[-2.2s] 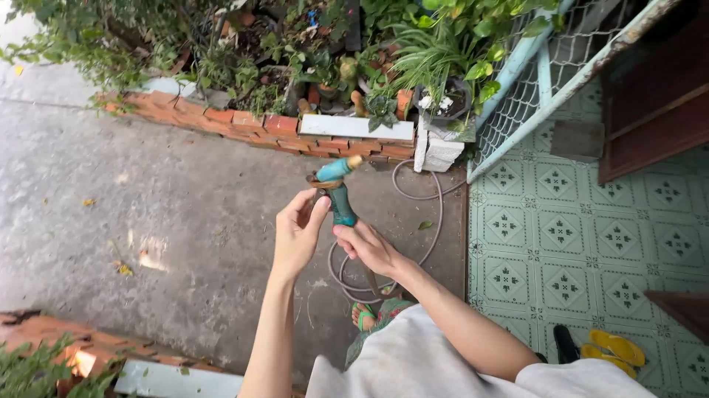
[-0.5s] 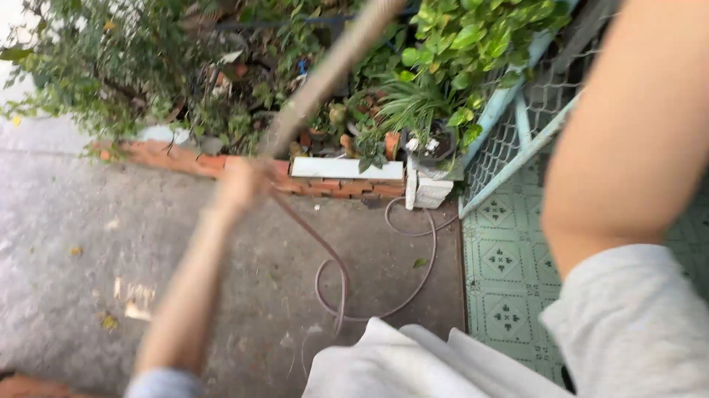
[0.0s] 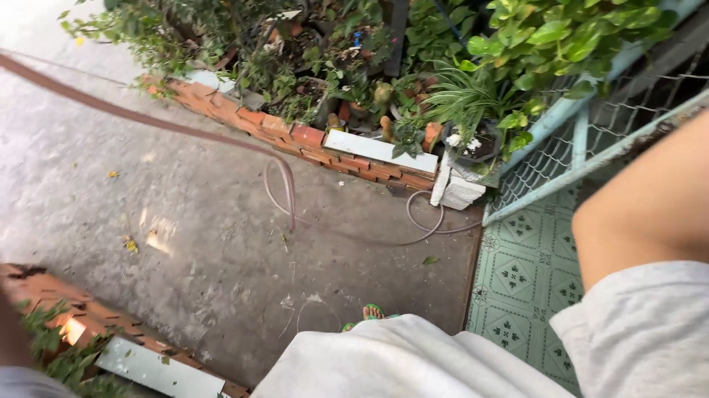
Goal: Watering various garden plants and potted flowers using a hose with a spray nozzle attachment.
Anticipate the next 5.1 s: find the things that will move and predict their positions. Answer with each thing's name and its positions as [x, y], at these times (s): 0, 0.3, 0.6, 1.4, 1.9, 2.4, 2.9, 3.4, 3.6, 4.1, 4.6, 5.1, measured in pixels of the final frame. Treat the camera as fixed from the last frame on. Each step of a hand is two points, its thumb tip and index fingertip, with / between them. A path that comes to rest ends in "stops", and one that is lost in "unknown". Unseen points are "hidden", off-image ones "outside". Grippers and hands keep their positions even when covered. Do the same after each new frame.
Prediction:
teal spray nozzle: hidden hidden [573, 34] [319, 58] [211, 155] [231, 157] [266, 150] [413, 180] [378, 200] [353, 164] [388, 168] [394, 160]
pinkish-brown garden hose: [277, 160] [293, 216] [281, 249] [178, 204] [175, 199] [201, 200] [242, 193] [258, 203] [265, 179] [276, 155] [311, 153] [321, 155]
left hand: [112, 106]/[129, 82] [268, 210]/[266, 203] [285, 254]/[280, 255] [77, 44]/[78, 30] [201, 181]/[225, 175] [248, 204]/[257, 219] [277, 238]/[280, 232] [286, 247]/[296, 238] [311, 210]/[323, 213] [348, 163]/[363, 162] [385, 167]/[400, 166] [389, 158]/[407, 156]

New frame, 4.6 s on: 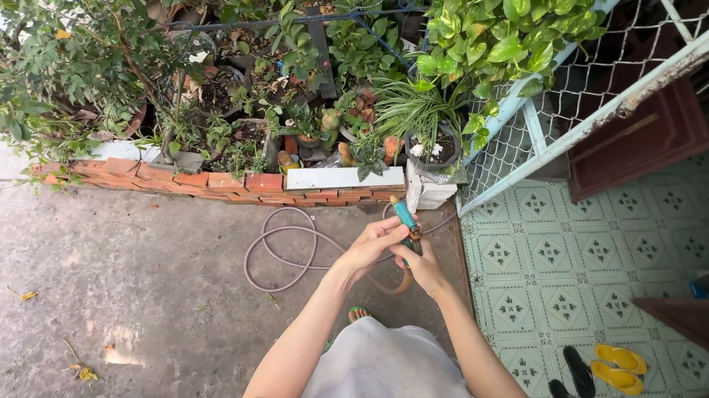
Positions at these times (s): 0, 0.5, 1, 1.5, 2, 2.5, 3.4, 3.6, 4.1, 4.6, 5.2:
teal spray nozzle: [408, 224] [409, 213] [401, 206] [397, 193] [385, 173] [365, 147] [357, 119] stops
pinkish-brown garden hose: [316, 232] [325, 229] [326, 230] [320, 233] [308, 215] [289, 179] [320, 171] stops
left hand: [409, 228]/[419, 219] [409, 216]/[421, 206] [391, 195]/[399, 196] [390, 165]/[395, 178] [381, 144]/[384, 158] [362, 126]/[369, 138] [358, 101]/[362, 114] [356, 96]/[361, 111] stops
right hand: [391, 245]/[403, 261] [393, 236]/[402, 253] [386, 227]/[396, 230] [387, 213]/[390, 217] [378, 187]/[376, 190] [356, 155]/[358, 160] [346, 126]/[346, 130] [347, 125]/[345, 128] [351, 125]/[348, 129] [349, 127]/[348, 132] [341, 122]/[345, 126]

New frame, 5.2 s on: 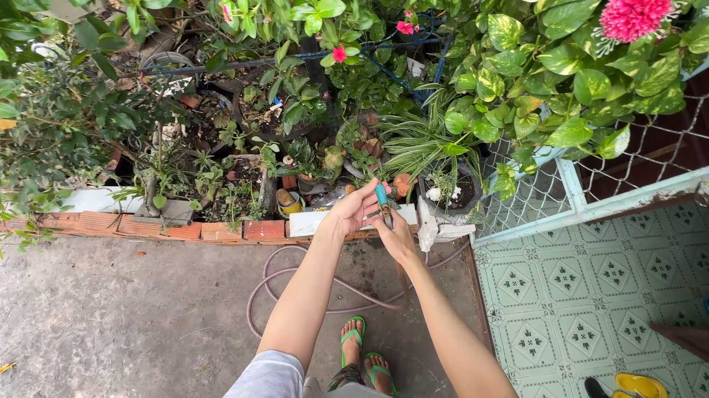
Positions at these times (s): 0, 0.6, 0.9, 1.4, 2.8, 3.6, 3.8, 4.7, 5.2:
teal spray nozzle: [383, 205] [459, 212] [493, 243] [448, 228] [387, 185] [383, 185] [382, 185] [479, 221] [500, 237]
pinkish-brown garden hose: [349, 287] [355, 291] [383, 309] [433, 342] [375, 295] [369, 292] [368, 292] [381, 300] [392, 310]
left hand: [377, 177]/[387, 185] [444, 288]/[439, 288] [451, 270]/[456, 272] [441, 194]/[447, 200] [380, 157]/[386, 166] [376, 158]/[380, 169] [377, 157]/[381, 168] [351, 209]/[342, 206] outside
right hand: [372, 221]/[375, 222] [433, 227]/[441, 235] [470, 258]/[479, 275] [441, 250]/[448, 258] [379, 203]/[382, 211] [373, 203]/[380, 210] [374, 203]/[380, 211] [463, 240]/[464, 247] [485, 252]/[493, 260]

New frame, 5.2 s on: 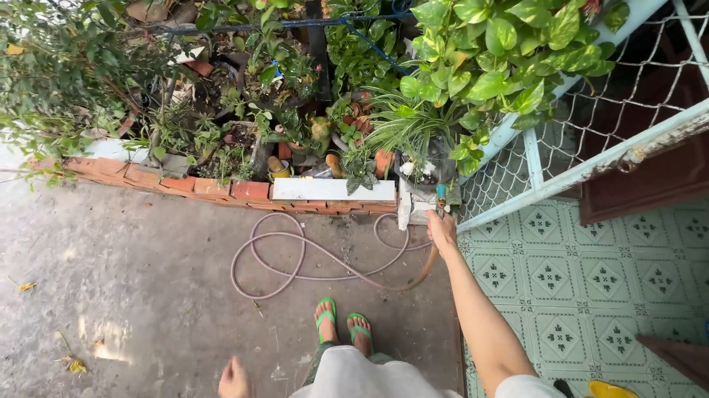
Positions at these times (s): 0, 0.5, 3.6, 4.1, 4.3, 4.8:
teal spray nozzle: [441, 200] [437, 205] [331, 119] [332, 106] [331, 99] [265, 105]
pinkish-brown garden hose: [330, 256] [326, 255] [260, 220] [270, 205] [267, 208] [198, 262]
left hand: [237, 343]/[235, 349] [247, 392]/[241, 392] unknown
right hand: [426, 214]/[432, 222] [423, 218]/[429, 227] [325, 134]/[329, 146] [325, 118]/[331, 131] [323, 113]/[330, 123] [258, 126]/[264, 142]

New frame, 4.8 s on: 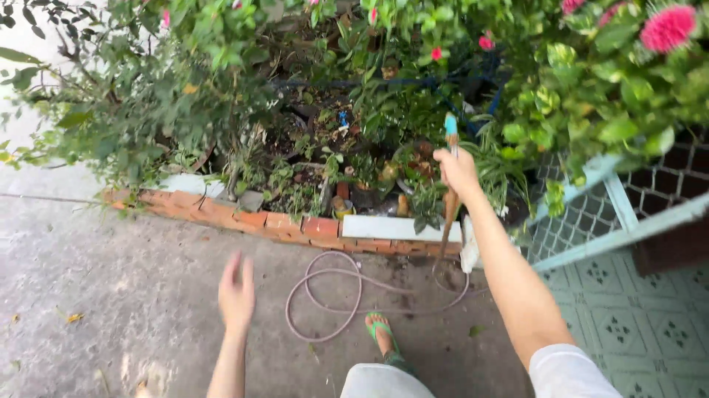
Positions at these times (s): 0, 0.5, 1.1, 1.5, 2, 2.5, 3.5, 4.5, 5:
teal spray nozzle: [452, 136] [519, 117] [373, 75] [248, 95] [493, 35] [630, 42] outside [452, 34] [491, 88]
pinkish-brown garden hose: [366, 279] [350, 360] [359, 359] [348, 346] [364, 327] [388, 345] [373, 332] [363, 315] [385, 322]
left hand: [248, 265]/[239, 257] [244, 202]/[239, 173] [227, 215]/[215, 186] [182, 222]/[166, 196] [312, 172]/[298, 147] [376, 175]/[363, 150] [360, 300]/[357, 301] [328, 318]/[324, 324] [356, 315]/[351, 320]
right hand: [436, 154]/[447, 167] [471, 145]/[484, 172] [352, 116]/[361, 131] [248, 132]/[262, 147] [456, 76]/[461, 93] [571, 77]/[580, 98] outside [431, 80]/[439, 91] [477, 123]/[481, 130]

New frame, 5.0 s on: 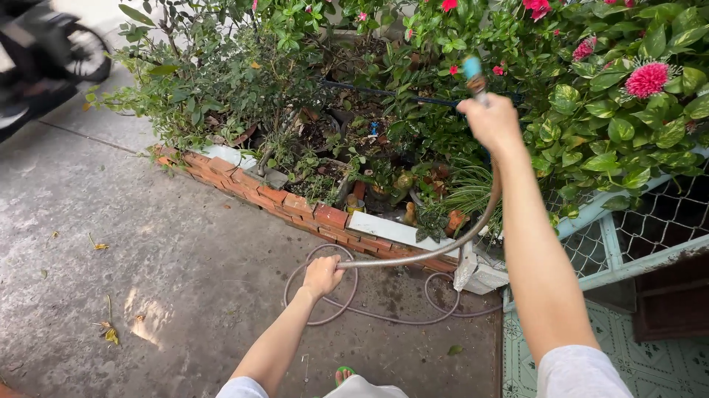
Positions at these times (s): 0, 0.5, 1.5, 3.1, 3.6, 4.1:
teal spray nozzle: [475, 82] [366, 158] [266, 133] [361, 92] [369, 100] [348, 78]
pinkish-brown garden hose: [360, 264] [346, 294] [276, 263] [324, 210] [332, 218] [326, 219]
left hand: [339, 268]/[334, 272] [320, 296]/[315, 299] [264, 285]/[273, 284] unknown
right hand: [461, 107]/[465, 115] [370, 175]/[373, 178] [262, 140]/[279, 139] [351, 99]/[357, 104] [364, 110]/[366, 117] [343, 88]/[347, 93]

